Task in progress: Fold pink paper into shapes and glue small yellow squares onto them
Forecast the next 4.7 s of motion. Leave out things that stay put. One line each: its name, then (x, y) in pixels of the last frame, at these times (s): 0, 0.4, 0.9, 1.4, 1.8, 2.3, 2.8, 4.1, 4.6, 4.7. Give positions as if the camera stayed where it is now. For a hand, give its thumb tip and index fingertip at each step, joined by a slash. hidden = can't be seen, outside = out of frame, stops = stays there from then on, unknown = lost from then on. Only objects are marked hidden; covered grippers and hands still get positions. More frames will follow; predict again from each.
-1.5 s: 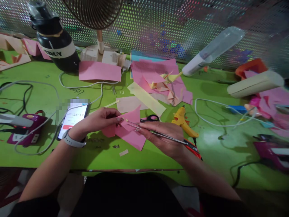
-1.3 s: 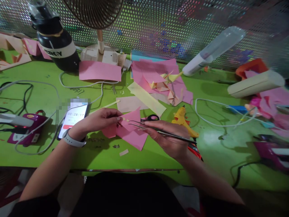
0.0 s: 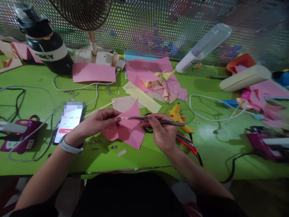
folded pink paper shape with yellow squares: (123, 120) (123, 121) (123, 123) (123, 124) (123, 125) (123, 126) (122, 121) (121, 131) (123, 123) (122, 122)
metal tweezers: (157, 121) (158, 121) (158, 121) (159, 122) (159, 122) (159, 123) (176, 126) (143, 134) (145, 128) (144, 127)
left hand: (123, 120)/(123, 121) (124, 120)/(124, 123) (123, 123)/(124, 125) (124, 124)/(125, 125) (122, 125)/(126, 124) (123, 125)/(126, 125) (122, 121)/(123, 122) (124, 129)/(122, 131) (108, 102)/(112, 102) (108, 104)/(111, 99)
right hand: (148, 118)/(148, 118) (149, 119)/(149, 118) (149, 119)/(148, 119) (147, 120)/(147, 119) (148, 120)/(147, 120) (148, 121)/(147, 121) (169, 116)/(161, 130) (133, 130)/(136, 146) (136, 122)/(135, 133) (135, 120)/(135, 130)

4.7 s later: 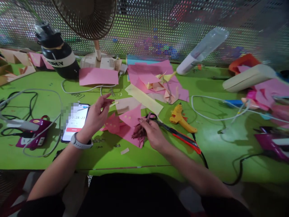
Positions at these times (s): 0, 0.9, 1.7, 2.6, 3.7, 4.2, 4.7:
folded pink paper shape with yellow squares: (125, 121) (121, 122) (129, 127) (120, 117) (117, 116) stops
metal tweezers: (146, 125) (145, 127) (163, 134) (159, 97) (149, 96) stops
left hand: (111, 103)/(114, 99) (111, 100)/(114, 106) (131, 130)/(130, 116) (121, 118)/(123, 112) (117, 116)/(120, 113) stops
right hand: (137, 118)/(137, 128) (135, 122)/(133, 129) (161, 131)/(152, 131) (153, 95)/(150, 94) (143, 96)/(142, 94) stops

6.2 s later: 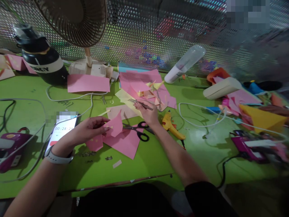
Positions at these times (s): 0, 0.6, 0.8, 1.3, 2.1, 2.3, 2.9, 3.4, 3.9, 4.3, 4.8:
metal tweezers: (142, 104) (141, 105) (147, 103) (145, 105) (151, 129) (146, 139) (139, 155) (132, 157) stops
yellow hot glue gun: (170, 125) (170, 125) (170, 125) (170, 125) (170, 125) (170, 125) (170, 125) (170, 124) (181, 125) (146, 139) (145, 139)
left hand: (111, 130)/(113, 127) (111, 129)/(112, 128) (111, 129)/(113, 127) (110, 129)/(112, 126) (110, 135)/(114, 127) (110, 137)/(115, 130) (111, 137)/(113, 131) (114, 135)/(116, 128) (113, 139)/(116, 132) (114, 140)/(118, 134) (115, 140)/(118, 135)
right hand: (135, 103)/(135, 101) (135, 104)/(134, 102) (141, 101)/(140, 99) (139, 104)/(138, 102) (143, 129)/(140, 123) (136, 140)/(131, 134) (140, 153)/(130, 150) (172, 131)/(172, 125) (168, 131)/(169, 129) (136, 145)/(141, 143) (136, 145)/(139, 142)

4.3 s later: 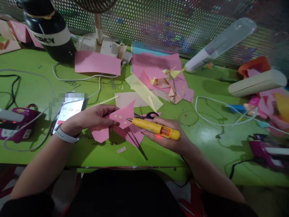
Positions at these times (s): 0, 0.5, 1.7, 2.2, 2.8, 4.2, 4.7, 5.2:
metal tweezers: (137, 145) (137, 145) (137, 145) (137, 145) (137, 145) (155, 139) (168, 133) (168, 141)
yellow hot glue gun: (156, 128) (154, 128) (154, 129) (185, 117) (178, 118) stops
right hand: (143, 134)/(149, 132) (143, 134)/(146, 130) (144, 133)/(149, 132) (170, 121)/(177, 120) (147, 130)/(144, 129) (146, 140)/(141, 138) (150, 133)/(148, 126) (146, 136)/(146, 129)

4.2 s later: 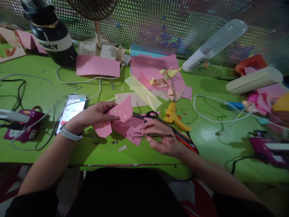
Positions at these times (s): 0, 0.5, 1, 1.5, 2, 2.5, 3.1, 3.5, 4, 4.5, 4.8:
folded pink paper shape with yellow squares: (116, 115) (117, 115) (120, 116) (121, 116) (121, 117) (122, 119) stops
metal tweezers: (154, 136) (166, 129) (165, 136) (160, 138) (162, 141) (163, 138) (163, 137) (163, 138) (163, 137) (163, 137) (165, 134)
left hand: (122, 120)/(125, 114) (123, 121)/(126, 116) (124, 122)/(128, 116) (124, 123)/(128, 117) (124, 124)/(127, 119) (124, 125)/(128, 121) (125, 126)/(129, 120) (125, 126)/(129, 120) (124, 126)/(130, 119) (125, 126)/(130, 120) (125, 127)/(128, 122)
right hand: (145, 137)/(141, 135) (149, 130)/(147, 123) (145, 133)/(145, 126) (143, 135)/(145, 128) (145, 137)/(142, 132) (144, 134)/(141, 130) (144, 133)/(140, 127) (145, 132)/(140, 127) (145, 133)/(140, 129) (143, 134)/(141, 129) (146, 129)/(142, 129)

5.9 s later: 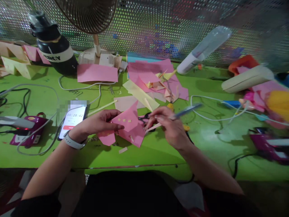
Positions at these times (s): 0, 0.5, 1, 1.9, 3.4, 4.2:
folded pink paper shape with yellow squares: (122, 122) (124, 123) (124, 124) (130, 113) (162, 45) (148, 64)
metal tweezers: (173, 118) (150, 121) (148, 121) (167, 111) (202, 42) (159, 92)
left hand: (125, 129)/(125, 125) (126, 131)/(128, 125) (126, 132)/(130, 123) (110, 104)/(119, 105) (105, 114)/(103, 100) (108, 119)/(108, 105)
right hand: (158, 116)/(153, 119) (131, 125)/(137, 126) (130, 128)/(133, 125) (150, 109)/(157, 116) (179, 53)/(179, 54) (160, 94)/(155, 88)

